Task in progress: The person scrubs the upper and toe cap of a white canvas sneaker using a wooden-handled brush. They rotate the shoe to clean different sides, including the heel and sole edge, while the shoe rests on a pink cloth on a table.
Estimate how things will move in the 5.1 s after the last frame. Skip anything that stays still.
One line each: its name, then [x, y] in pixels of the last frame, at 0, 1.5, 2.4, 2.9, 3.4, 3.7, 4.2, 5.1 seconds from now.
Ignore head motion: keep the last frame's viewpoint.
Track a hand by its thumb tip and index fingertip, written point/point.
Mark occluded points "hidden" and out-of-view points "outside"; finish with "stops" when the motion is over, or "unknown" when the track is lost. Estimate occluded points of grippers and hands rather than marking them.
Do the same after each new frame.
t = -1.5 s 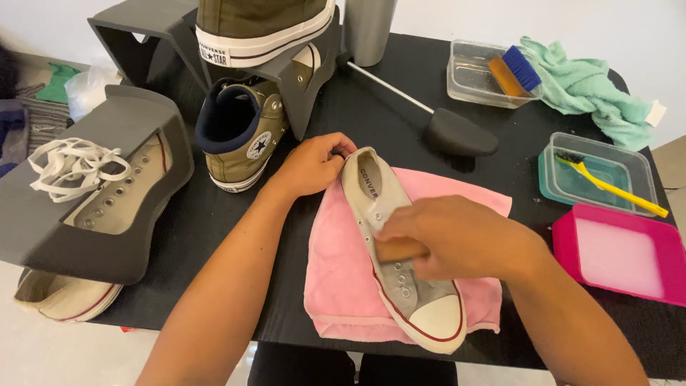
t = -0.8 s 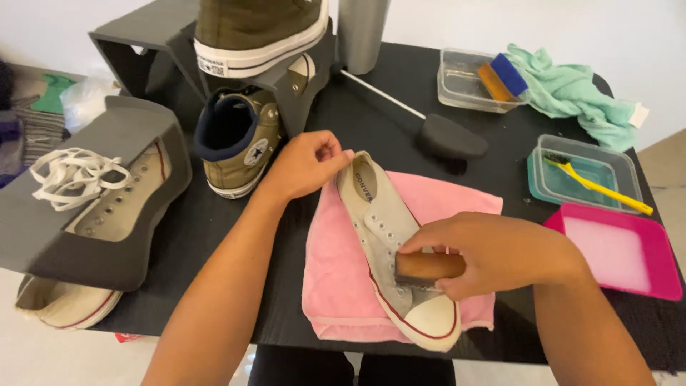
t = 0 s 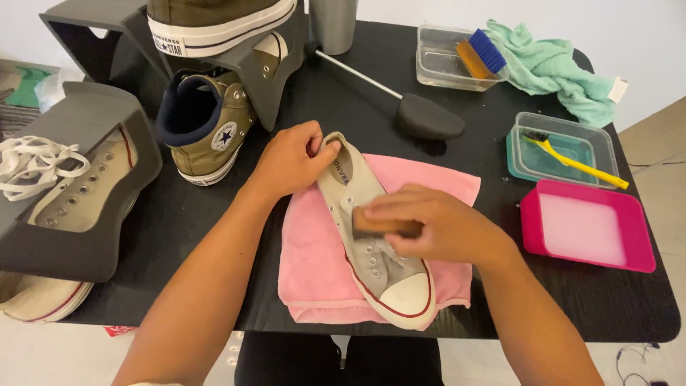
white canvas sneaker: [374, 234] [388, 166] [369, 140] [396, 168] [407, 177] [382, 146] [348, 157] [307, 144]
wooden brush with dark bristles: [384, 223] [486, 122] [468, 135] [458, 134] [449, 124] [530, 73] [441, 144] [401, 158]
left hand: [335, 146]/[311, 156] [344, 75]/[322, 85] [372, 71]/[369, 89] [380, 119]/[409, 135] [402, 102]/[455, 114] [374, 73]/[414, 92] [351, 91]/[362, 117] [292, 70]/[317, 111]
right hand: [393, 237]/[363, 217] [504, 125]/[524, 94] [468, 141]/[525, 93] [457, 149]/[513, 95] [441, 176]/[473, 108] [526, 103]/outside [435, 183]/[472, 93] [401, 185]/[380, 141]

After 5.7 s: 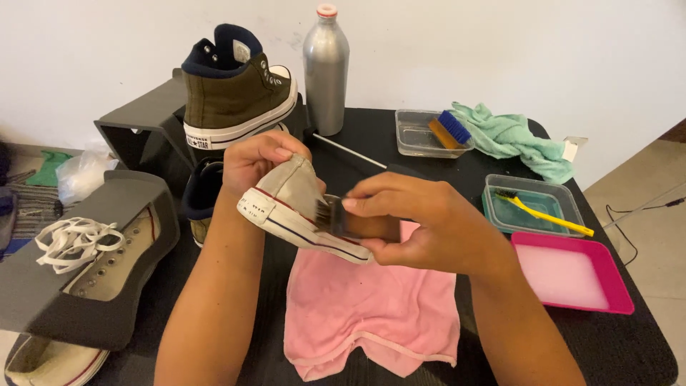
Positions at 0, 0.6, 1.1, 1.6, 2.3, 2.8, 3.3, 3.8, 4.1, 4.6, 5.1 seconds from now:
white canvas sneaker: [297, 211] [296, 209] [303, 213] [330, 214] [403, 230] [421, 235] [431, 225] [399, 195] [403, 199] [403, 196] [405, 182]
wooden brush with dark bristles: [359, 220] [373, 227] [377, 227] [378, 188] [449, 181] [447, 166] [464, 154] [438, 179] [450, 158] [438, 190] [435, 191]
left hand: [286, 155]/[272, 170] [283, 153]/[267, 170] [292, 156]/[275, 172] [331, 160]/[339, 179] [382, 178]/[398, 212] [388, 168]/[437, 209] [391, 179]/[447, 193] [357, 140]/[430, 151] [364, 142]/[443, 145] [345, 138]/[438, 135] [343, 139]/[428, 127]
right hand: [370, 241]/[347, 208] [391, 240]/[351, 217] [380, 243]/[352, 217] [375, 206]/[391, 176] [478, 184]/[452, 145] [464, 156]/[440, 126] [497, 159]/[466, 116] [447, 228]/[418, 193] [447, 195]/[429, 168] [454, 231]/[422, 209] [440, 232]/[418, 205]

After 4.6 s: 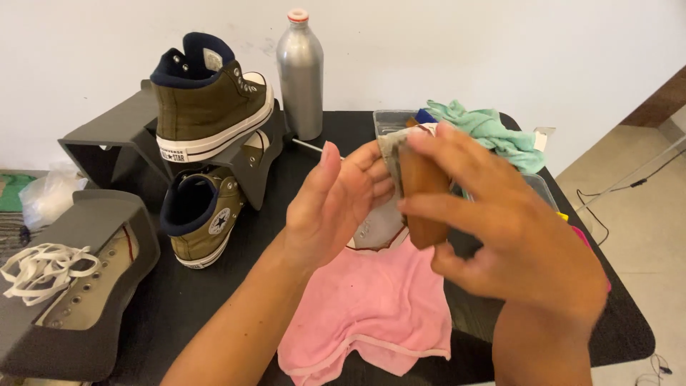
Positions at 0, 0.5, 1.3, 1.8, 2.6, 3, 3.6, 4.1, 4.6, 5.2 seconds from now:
white canvas sneaker: [390, 198] [391, 185] [392, 172] [368, 163] [356, 162] [354, 160] [348, 154] [343, 151] [344, 156] [362, 160]
wooden brush with dark bristles: [423, 190] [421, 190] [421, 225] [395, 192] [392, 181] [390, 170] [384, 144] [373, 169] [378, 168] [399, 141]
left hand: [329, 145]/[419, 136] [328, 146]/[409, 129] [329, 146]/[400, 120] [305, 119]/[368, 108] [310, 120]/[351, 120] [311, 120]/[355, 120] [310, 113]/[361, 107] [298, 108]/[349, 103] [284, 106]/[351, 113] [319, 135]/[371, 126]
right hand: [442, 228]/[410, 210] [428, 230]/[405, 206] [436, 264]/[402, 234] [415, 226]/[389, 211] [419, 218]/[385, 203] [404, 202]/[388, 188] [377, 171]/[370, 160] [369, 194]/[385, 138] [375, 191]/[391, 136] [397, 155]/[412, 114]

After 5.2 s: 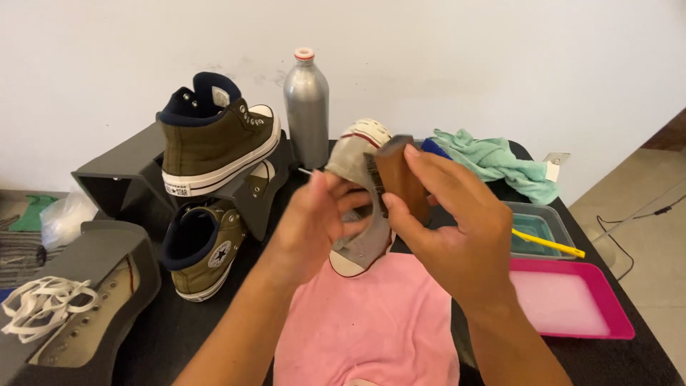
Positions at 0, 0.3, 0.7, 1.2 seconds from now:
white canvas sneaker: [360, 198] [358, 201] [372, 209] [361, 202]
wooden brush with dark bristles: [398, 181] [406, 207] [407, 188] [405, 211]
left hand: [315, 175]/[371, 162] [292, 168]/[366, 157] [324, 183]/[392, 168] [269, 151]/[373, 154]
right hand: [395, 194]/[410, 155] [399, 231]/[409, 188] [394, 202]/[407, 174] [401, 238]/[397, 202]

